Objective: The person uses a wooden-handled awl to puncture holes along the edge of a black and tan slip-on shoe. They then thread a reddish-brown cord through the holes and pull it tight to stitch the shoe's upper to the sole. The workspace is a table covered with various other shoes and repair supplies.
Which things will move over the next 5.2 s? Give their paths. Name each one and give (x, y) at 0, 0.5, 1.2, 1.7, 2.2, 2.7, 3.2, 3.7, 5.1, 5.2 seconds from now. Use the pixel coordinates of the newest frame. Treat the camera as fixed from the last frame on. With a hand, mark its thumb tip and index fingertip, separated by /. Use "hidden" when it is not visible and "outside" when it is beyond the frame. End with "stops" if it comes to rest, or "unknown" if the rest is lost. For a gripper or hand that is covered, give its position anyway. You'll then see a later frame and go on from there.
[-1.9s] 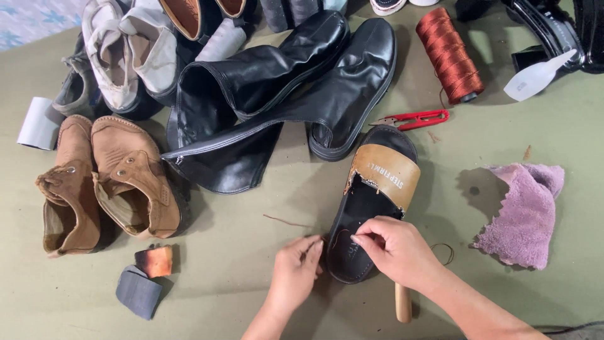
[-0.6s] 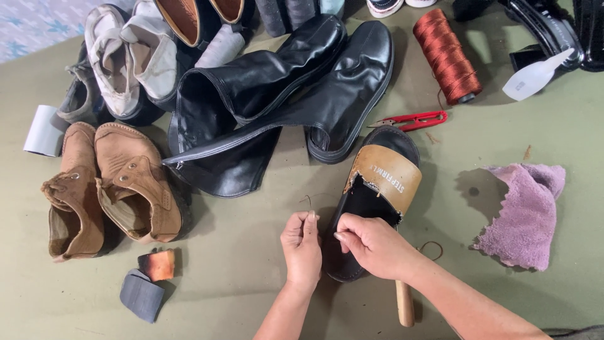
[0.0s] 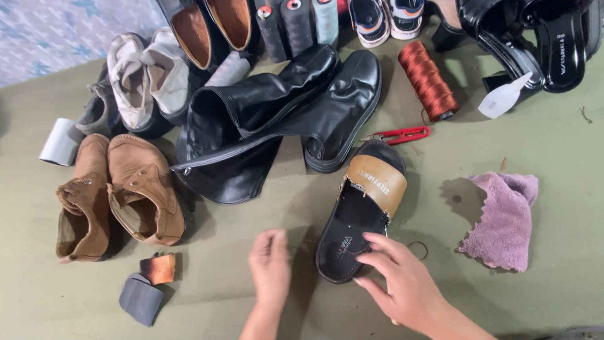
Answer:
wooden-handled awl: (398, 298) (406, 270) (407, 299) (374, 273) (376, 273) (367, 275) (345, 265) (373, 282) (378, 275) (374, 272)
reddish-brown cord: (316, 244) (313, 244) (313, 244) (313, 244) (313, 244) (313, 244) (313, 244) (321, 261) (291, 224) (291, 224)
left hand: (281, 235)/(286, 240) (304, 268)/(303, 269) (322, 262)/(316, 249) (319, 260)/(315, 249) (321, 258)/(314, 248) (321, 255)/(316, 248) (320, 255)/(319, 245) (322, 277)/(329, 274) (297, 252)/(288, 240) (314, 264)/(298, 235)
right hand: (359, 279)/(360, 259) (399, 288)/(393, 250) (414, 314)/(397, 281) (374, 280)/(365, 255) (379, 279)/(366, 253) (376, 284)/(356, 261) (362, 278)/(345, 254) (375, 288)/(360, 272) (374, 283)/(362, 268) (369, 281)/(359, 263)

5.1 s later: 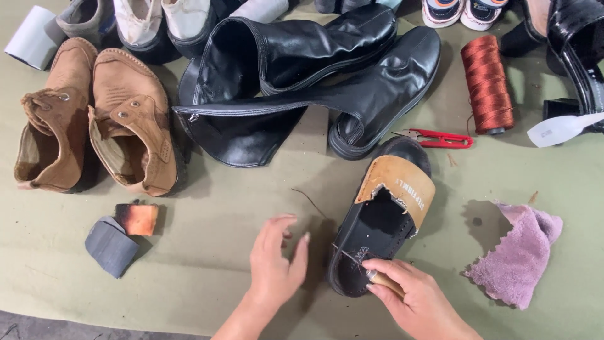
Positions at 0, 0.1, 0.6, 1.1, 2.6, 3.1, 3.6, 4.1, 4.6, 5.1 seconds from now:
black and tan slide sandal: (382, 214) (383, 211) (388, 214) (411, 235) (403, 236) (410, 237) stops
wooden-handled awl: (373, 275) (371, 272) (368, 270) (384, 279) (392, 292) (399, 292) (397, 292) (509, 253) (477, 253) (477, 253)
reddish-brown cord: (327, 217) (327, 217) (327, 217) (327, 217) (376, 263) (395, 267) (386, 268) (400, 269) (384, 262) (377, 259)
left hand: (303, 238)/(296, 223) (324, 259)/(314, 224) (333, 251)/(330, 224) (341, 245)/(344, 236) (342, 260)/(338, 246) (359, 252)/(358, 254) (357, 251)/(357, 256) (357, 255)/(353, 261) (349, 248)/(347, 254) (351, 247)/(348, 254)
right hand: (374, 286)/(364, 267) (369, 284)/(362, 263) (371, 279)/(361, 261) (388, 288)/(376, 270) (393, 308)/(389, 278) (401, 309)/(395, 275) (404, 311)/(388, 277) (498, 262)/(516, 233) (357, 275)/(373, 267) (365, 254)/(375, 261)

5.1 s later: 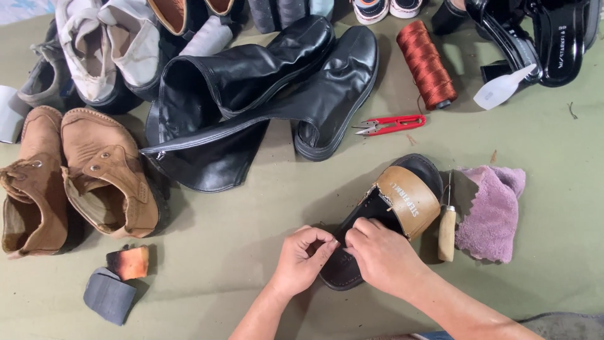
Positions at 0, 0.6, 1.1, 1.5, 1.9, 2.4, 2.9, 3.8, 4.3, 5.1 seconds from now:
reddish-brown cord: (342, 246) (337, 246) (342, 240) (343, 236) (343, 237) (352, 240) (342, 245) (344, 249) (339, 249) (340, 245)
left hand: (334, 242)/(333, 249) (332, 241)/(333, 247) (326, 244)/(339, 244) (332, 244)/(343, 242) (330, 243)/(343, 242) (340, 245)/(344, 242) (302, 245)/(297, 252) (323, 236)/(306, 256) (325, 225)/(326, 236) (326, 234)/(321, 250)
right hand: (351, 247)/(361, 251) (342, 248)/(354, 251) (352, 239)/(352, 240) (352, 231)/(350, 235) (352, 231)/(350, 236) (373, 230)/(371, 234) (380, 252)/(374, 242) (493, 241)/(503, 230) (354, 257)/(364, 260) (357, 258)/(361, 261)

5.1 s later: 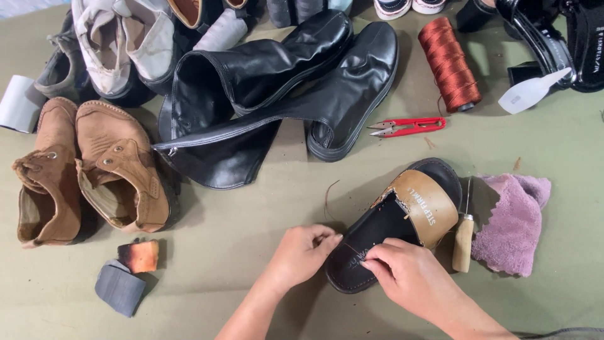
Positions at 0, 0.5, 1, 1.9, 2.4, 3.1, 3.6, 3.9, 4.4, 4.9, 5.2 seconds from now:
wooden-handled awl: (464, 229) (464, 229) (464, 229) (494, 233) (399, 280) (388, 274) (385, 274) (386, 275) (372, 262) (357, 250) (365, 257)
reddish-brown cord: (351, 248) (341, 243) (346, 246) (315, 217) stops
left hand: (338, 237)/(332, 254) (334, 221)/(335, 231) (334, 216)/(335, 233) (328, 257)/(323, 244) (337, 248)/(336, 240) (337, 246)/(336, 238) (337, 245)/(336, 238) (337, 245)/(336, 237) (337, 245)/(337, 238) (336, 246)/(337, 238) (336, 250)/(338, 240)
right hand: (369, 263)/(373, 267) (362, 272)/(372, 279) (361, 254)/(373, 264) (496, 258)/(488, 237) (403, 299)/(406, 275) (395, 287)/(383, 258) (393, 288)/(381, 260) (394, 288)/(383, 260) (383, 288)/(373, 259) (378, 280)/(364, 250) (377, 276)/(365, 252)

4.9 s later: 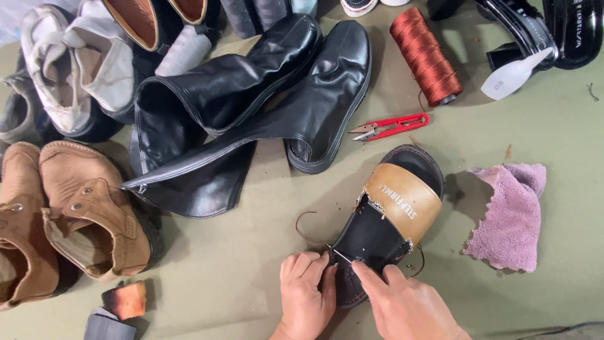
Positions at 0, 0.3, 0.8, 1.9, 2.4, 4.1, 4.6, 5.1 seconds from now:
black and tan slide sandal: (383, 225) (383, 228) (380, 236) (382, 234) (383, 232) (375, 214) stops
wooden-handled awl: (352, 264) (361, 272) (378, 291) (382, 292) (381, 293) hidden (409, 295) (398, 288)
reddish-brown cord: (304, 236) (304, 236) (332, 262) (337, 257) (317, 227) hidden (360, 272) (360, 272)
left hand: (330, 264)/(330, 255) (330, 270)/(331, 258) (324, 256)/(332, 269) (334, 251)/(337, 257) (344, 283)/(315, 241) (327, 264)/(333, 253) (344, 278)/(338, 262) (344, 270)/(341, 261)
right hand: (378, 292)/(360, 262) (376, 289)/(361, 266) (390, 303)/(376, 281) (391, 303)/(378, 285) (386, 300)/(371, 283) unknown

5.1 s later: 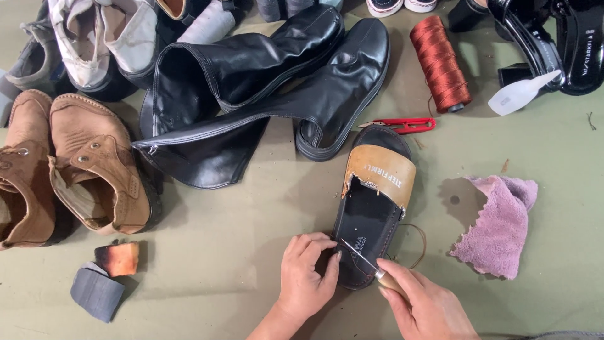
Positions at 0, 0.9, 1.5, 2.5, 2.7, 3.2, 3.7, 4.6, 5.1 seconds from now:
wooden-handled awl: (384, 278) (390, 279) (388, 275) (393, 255) (394, 260) (388, 258) (390, 264) (392, 271) (393, 272)
reddish-brown cord: (421, 243) (348, 247) (348, 247) (353, 252) stops
left hand: (335, 254)/(334, 245) (340, 242)/(342, 240) (337, 245)/(337, 245) stops
right hand: (388, 291)/(382, 262) (400, 298)/(393, 264) (398, 293)/(394, 261) (407, 262)/(397, 252) (406, 268)/(403, 254) (402, 267)/(398, 252) (406, 271)/(395, 259) (402, 283)/(404, 267) (403, 284)/(405, 268)

